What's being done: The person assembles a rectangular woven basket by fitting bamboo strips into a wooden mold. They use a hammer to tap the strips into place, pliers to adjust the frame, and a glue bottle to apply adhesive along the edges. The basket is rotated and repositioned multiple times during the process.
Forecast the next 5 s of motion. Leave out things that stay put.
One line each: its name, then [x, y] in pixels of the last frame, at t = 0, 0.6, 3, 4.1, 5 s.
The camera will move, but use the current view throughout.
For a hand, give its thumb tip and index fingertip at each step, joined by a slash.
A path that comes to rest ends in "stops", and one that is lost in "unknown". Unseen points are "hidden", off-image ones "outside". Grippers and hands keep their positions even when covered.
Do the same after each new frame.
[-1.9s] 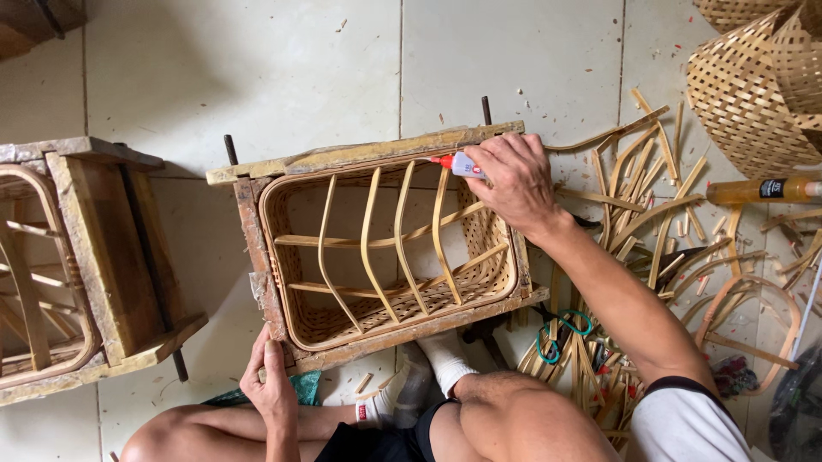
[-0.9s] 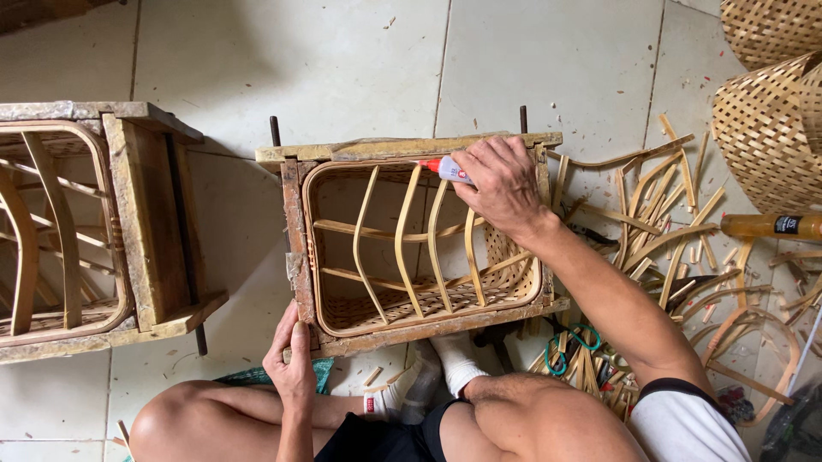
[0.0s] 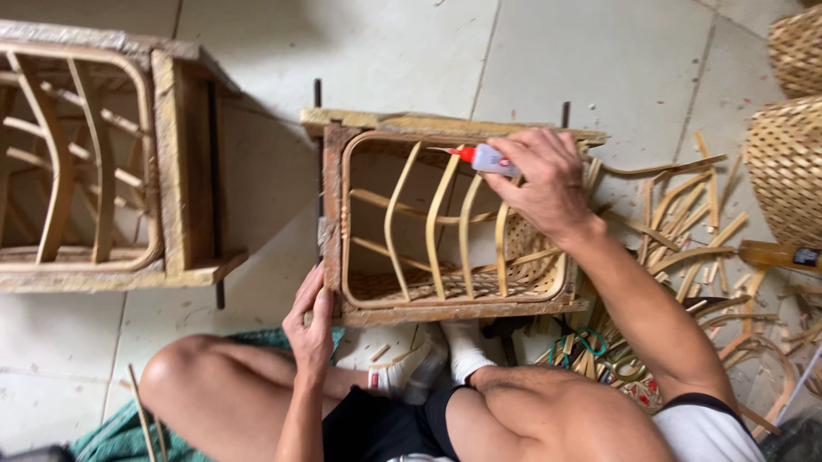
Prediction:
wooden mold with woven basket: [453, 218] [457, 227] [527, 95] [466, 168] [422, 101]
small glue bottle with red cap: [488, 158] [471, 326] hidden hidden [620, 167]
left hand: [324, 293]/[323, 272] [326, 300]/[325, 280] [288, 15]/outside [274, 160]/[246, 150] [443, 198]/[361, 176]
right hand: [486, 173]/[495, 147] [468, 343]/[469, 313] [736, 192]/[716, 153] [627, 232]/[618, 258] [517, 220]/[512, 222]

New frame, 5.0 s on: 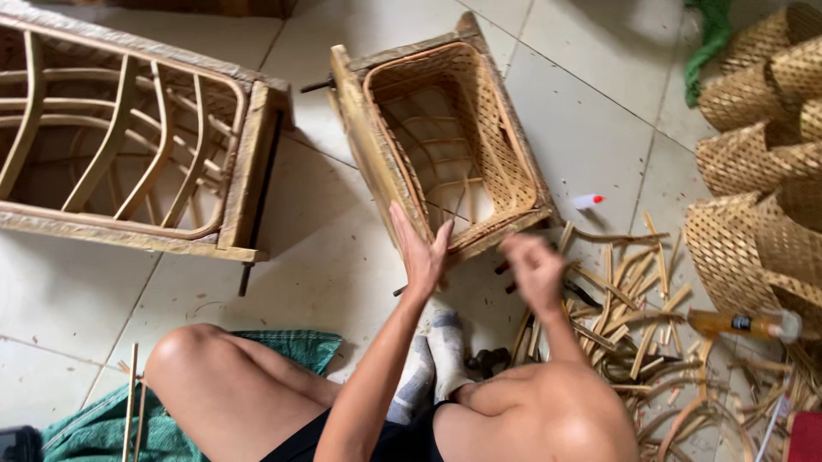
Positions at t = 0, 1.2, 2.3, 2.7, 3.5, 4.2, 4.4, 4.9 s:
wooden mold with woven basket: [446, 148] [416, 218] [430, 227] [431, 225] stops
knife with wooden handle: hidden [518, 359] [518, 359] [525, 356] [545, 377] [556, 392] [549, 383] [565, 359]
left hand: [453, 221]/[390, 198] [424, 341]/[425, 304] [440, 336]/[443, 328] [456, 341]/[458, 318] [479, 322]/[468, 321] [477, 320]/[485, 315] [453, 292]/[460, 282] [468, 340]/[479, 311]
right hand: [511, 236]/[507, 239] [463, 346]/[480, 326] [494, 408]/[502, 402] [511, 366]/[520, 363] [532, 365]/[533, 373] [534, 396]/[543, 357] [536, 392]/[530, 360] [545, 353]/[523, 332]

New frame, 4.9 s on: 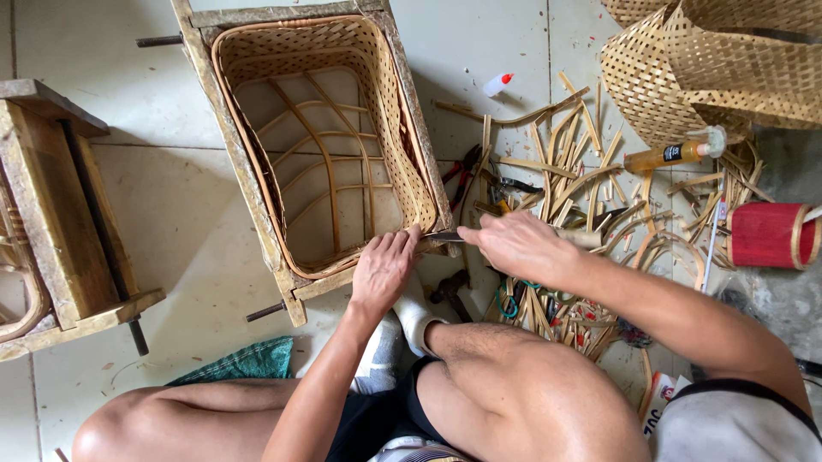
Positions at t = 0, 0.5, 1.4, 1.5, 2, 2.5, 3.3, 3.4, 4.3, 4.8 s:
wooden mold with woven basket: [324, 145] [323, 144] [326, 135] [325, 133] [323, 131] [323, 131] [317, 130] [313, 126] [326, 130] [328, 134]
knife with wooden handle: [503, 237] [491, 247] [400, 271] [391, 279] [376, 286] [368, 290] [344, 195] [324, 137] [165, 60] [440, 129]
left hand: [412, 255]/[413, 222] [403, 256]/[410, 225] [289, 268]/[266, 244] [288, 264]/[267, 239] [306, 250]/[259, 223] [306, 250]/[258, 221] [304, 243]/[241, 217] [306, 228]/[243, 203] [292, 214]/[226, 186] [275, 157]/[213, 130]
right hand: [488, 237]/[463, 225] [489, 254]/[466, 231] [392, 283]/[372, 258] [381, 293]/[363, 270] [365, 287]/[359, 269] [350, 288]/[349, 274] [362, 187]/[323, 180] [331, 153]/[301, 145] [231, 92]/[241, 82] [431, 124]/[427, 117]

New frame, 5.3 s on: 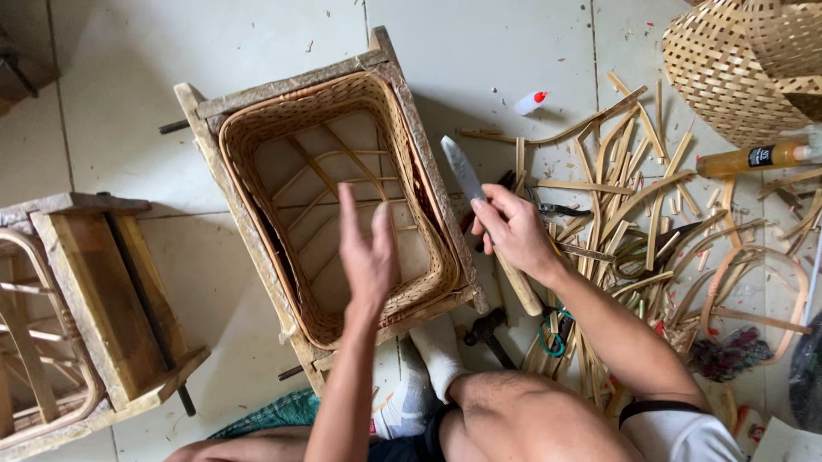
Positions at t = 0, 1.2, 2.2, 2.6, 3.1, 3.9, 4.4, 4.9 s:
wooden mold with woven basket: [337, 208] [337, 208] [328, 210] [326, 179] [327, 207] [337, 195] [337, 200] [334, 207]
knife with wooden handle: [489, 221] [467, 73] [430, 10] [455, 148] [445, 145] [393, 93] [309, 21] [289, 49]
left hand: [387, 210]/[338, 183] [422, 182]/[372, 138] [329, 105]/[294, 90] [349, 97]/[310, 68] [456, 183]/[390, 168] [342, 199]/[278, 166] [269, 218]/[227, 199] [263, 229]/[222, 205]
right hand: [477, 204]/[468, 196] [419, 73]/[422, 63] [398, 42]/[401, 44] [424, 118]/[424, 117] [417, 111]/[429, 127] [352, 103]/[343, 89] [277, 54]/[285, 70] [267, 53]/[269, 58]

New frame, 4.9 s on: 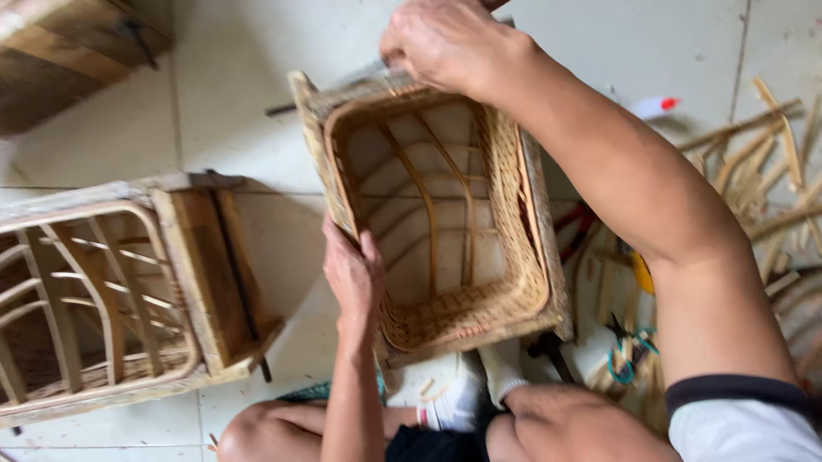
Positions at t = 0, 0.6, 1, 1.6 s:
knife with wooden handle: [417, 45] [620, 391] [610, 375] [630, 356]
left hand: [362, 230]/[326, 203] [502, 360]/[493, 326] [489, 355]/[489, 327] [508, 350]/[500, 322]
right hand: [394, 49]/[393, 53] [598, 383]/[599, 344] [580, 363]/[583, 326] [611, 345]/[624, 316]

